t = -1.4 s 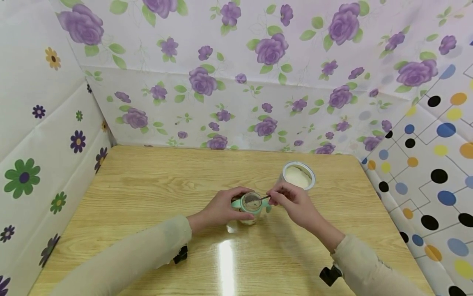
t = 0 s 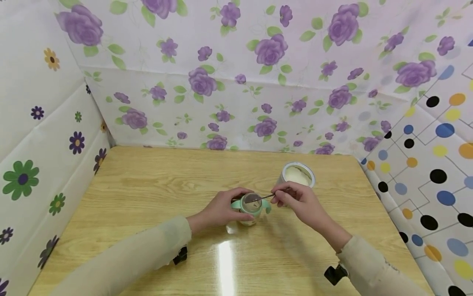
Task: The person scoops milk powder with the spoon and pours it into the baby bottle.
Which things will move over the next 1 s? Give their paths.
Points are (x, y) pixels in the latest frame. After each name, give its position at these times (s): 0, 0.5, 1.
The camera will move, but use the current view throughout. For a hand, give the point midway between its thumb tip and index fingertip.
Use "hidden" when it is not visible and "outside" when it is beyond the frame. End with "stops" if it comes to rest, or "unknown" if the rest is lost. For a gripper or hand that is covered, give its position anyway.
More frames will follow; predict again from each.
dark brown spoon: (266, 197) (281, 185) (314, 168)
right hand: (271, 191) (290, 178) (321, 166)

